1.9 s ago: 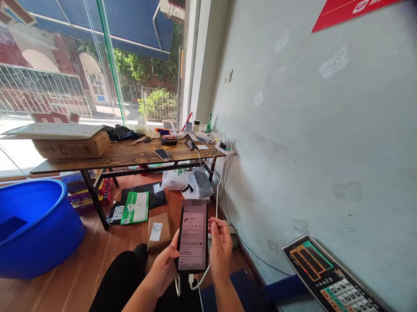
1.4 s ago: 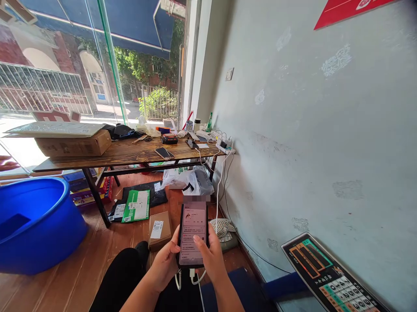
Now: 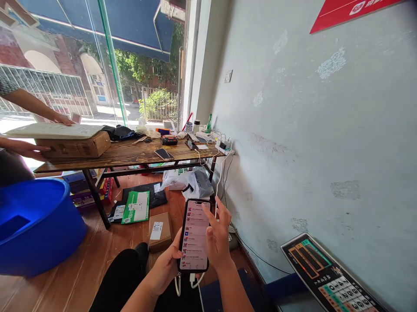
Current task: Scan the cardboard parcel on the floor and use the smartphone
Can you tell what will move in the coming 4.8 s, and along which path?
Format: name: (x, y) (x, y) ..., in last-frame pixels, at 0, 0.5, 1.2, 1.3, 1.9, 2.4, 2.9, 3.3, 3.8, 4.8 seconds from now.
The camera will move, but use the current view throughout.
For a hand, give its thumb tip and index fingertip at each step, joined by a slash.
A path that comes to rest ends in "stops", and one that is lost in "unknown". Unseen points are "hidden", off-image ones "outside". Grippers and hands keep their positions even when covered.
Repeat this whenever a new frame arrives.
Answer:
right hand: (208, 228)/(202, 205) (205, 238)/(197, 213) (200, 227)/(198, 214) (207, 225)/(205, 208) (212, 229)/(206, 205) (212, 229)/(207, 205) (203, 229)/(196, 215) (198, 247)/(195, 222) (199, 247)/(195, 221) (204, 240)/(205, 210)

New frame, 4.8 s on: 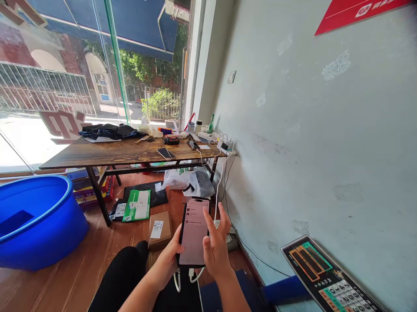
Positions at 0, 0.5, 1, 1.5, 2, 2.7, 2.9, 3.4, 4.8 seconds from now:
left hand: (185, 247)/(191, 219) (182, 245)/(184, 217) (179, 257)/(184, 217) (179, 259)/(181, 219) (181, 257)/(182, 218) (183, 260)/(185, 217) (181, 256)/(184, 218) (180, 255)/(181, 218) (182, 259)/(179, 220)
right hand: (204, 239)/(206, 210) (204, 252)/(196, 223) (205, 248)/(195, 223) (202, 252)/(196, 223) (205, 242)/(199, 220) (205, 232)/(211, 207) (199, 245)/(196, 221) (192, 255)/(195, 224) unknown

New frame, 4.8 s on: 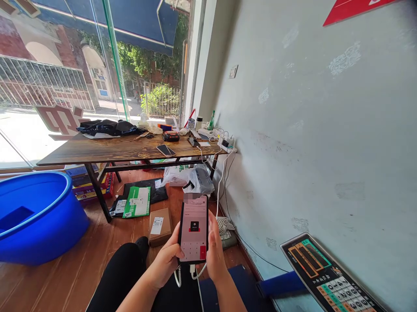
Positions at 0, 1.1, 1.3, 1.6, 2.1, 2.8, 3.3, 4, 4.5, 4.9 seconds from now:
left hand: (182, 256)/(179, 217) (183, 257)/(183, 217) (184, 258)/(187, 216) (187, 260)/(188, 220) (185, 257)/(185, 216) (182, 253)/(181, 214) (180, 253)/(180, 216) (184, 258)/(183, 218) (184, 253)/(185, 216) (185, 248)/(182, 217)

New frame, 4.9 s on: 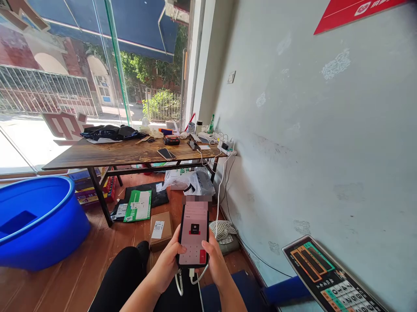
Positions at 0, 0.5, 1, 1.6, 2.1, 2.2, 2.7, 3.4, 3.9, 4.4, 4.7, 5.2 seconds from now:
left hand: (185, 250)/(182, 220) (185, 252)/(184, 221) (183, 253)/(185, 220) (187, 255)/(182, 222) (183, 259)/(181, 221) (184, 259)/(182, 221) (184, 260)/(183, 220) (184, 262)/(183, 222) (181, 259)/(181, 222) stops
right hand: (202, 240)/(196, 223) (199, 247)/(196, 223) (197, 247)/(196, 224) (195, 256)/(194, 224) (201, 252)/(196, 224) (201, 253)/(195, 223) (201, 252)/(196, 223) (199, 248)/(196, 223) (199, 244)/(194, 226) (195, 240)/(194, 226) (200, 257)/(194, 225) (200, 248)/(194, 225)

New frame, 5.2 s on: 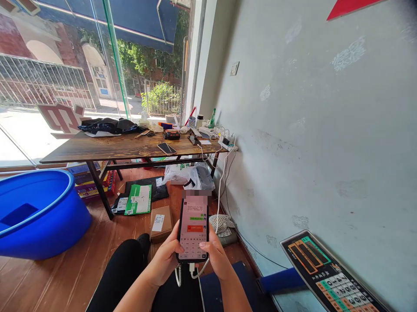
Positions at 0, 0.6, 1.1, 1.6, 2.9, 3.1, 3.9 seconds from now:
right hand: (200, 242)/(195, 219) (212, 226)/(200, 213) (222, 238)/(206, 205) (213, 229)/(197, 199) (192, 257)/(193, 218) (194, 251)/(192, 219) (196, 248)/(193, 220)

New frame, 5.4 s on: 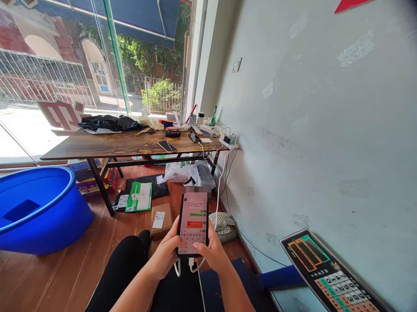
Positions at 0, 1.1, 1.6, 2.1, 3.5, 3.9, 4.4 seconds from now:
left hand: (184, 244)/(187, 209) (185, 253)/(185, 212) (187, 248)/(183, 212) (189, 244)/(182, 212) (184, 237)/(187, 208) stops

